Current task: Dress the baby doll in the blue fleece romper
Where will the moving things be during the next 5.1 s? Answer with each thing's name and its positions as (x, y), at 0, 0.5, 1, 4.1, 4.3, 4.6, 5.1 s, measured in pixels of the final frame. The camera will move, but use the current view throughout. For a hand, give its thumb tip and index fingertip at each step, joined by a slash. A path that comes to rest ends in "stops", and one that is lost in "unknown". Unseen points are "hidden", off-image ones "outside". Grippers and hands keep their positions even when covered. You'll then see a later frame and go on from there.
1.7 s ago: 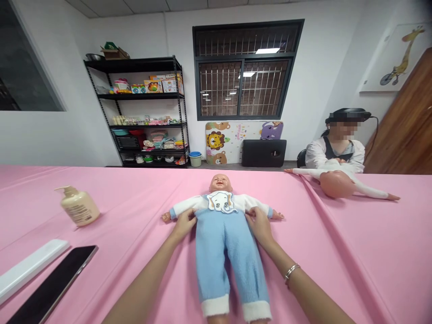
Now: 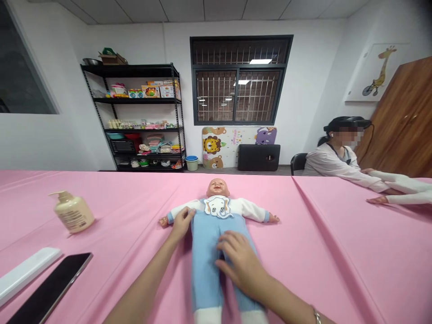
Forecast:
baby doll in white top: (218, 218) (218, 218) (217, 217) (206, 205) (220, 209) (225, 214) (221, 211)
blue fleece romper: (219, 252) (220, 250) (219, 247) (213, 243) (225, 244) (233, 244) (225, 241)
left hand: (195, 213)/(191, 220) (196, 210)/(198, 207) (201, 206)/(204, 200) unknown
right hand: (219, 267)/(218, 254) (247, 228)/(245, 227) (247, 231)/(242, 229) (210, 188)/(219, 178) (211, 195)/(220, 176) (232, 201)/(239, 188) (255, 199)/(263, 199)

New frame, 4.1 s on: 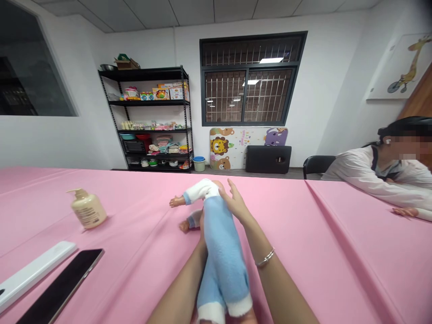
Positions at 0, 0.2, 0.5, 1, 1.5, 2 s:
baby doll in white top: (215, 207) (229, 212) (234, 217) (229, 213) stops
blue fleece romper: (221, 248) (234, 249) (242, 249) (234, 245) stops
right hand: (219, 189)/(228, 179) (220, 197)/(230, 177) (241, 204)/(249, 190) (266, 203)/(274, 202) (272, 217)/(282, 210) (261, 217)/(263, 214)

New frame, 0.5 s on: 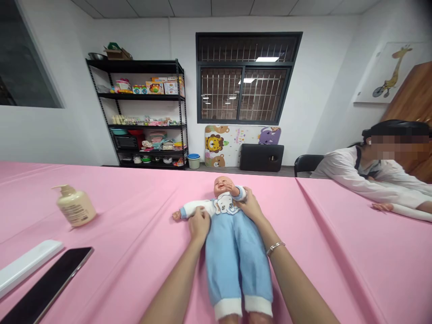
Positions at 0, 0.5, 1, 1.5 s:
left hand: (206, 212)/(204, 208) (199, 209)/(190, 200) (201, 215)/(205, 211) (201, 216)/(206, 212)
right hand: (235, 201)/(242, 188) (259, 200)/(266, 200) (264, 214)/(274, 207) (253, 214)/(255, 211)

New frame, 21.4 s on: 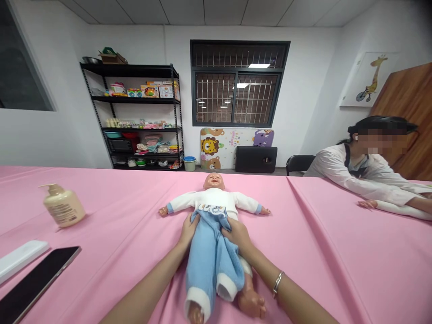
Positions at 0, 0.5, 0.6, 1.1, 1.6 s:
left hand: (202, 214)/(202, 213) (199, 216)/(201, 212) (199, 216)/(200, 213) (207, 230)/(208, 217) (202, 215)/(203, 212)
right hand: (224, 229)/(223, 228) (225, 225)/(223, 220) (224, 227)/(222, 222) (219, 240)/(217, 235) (220, 237)/(217, 233)

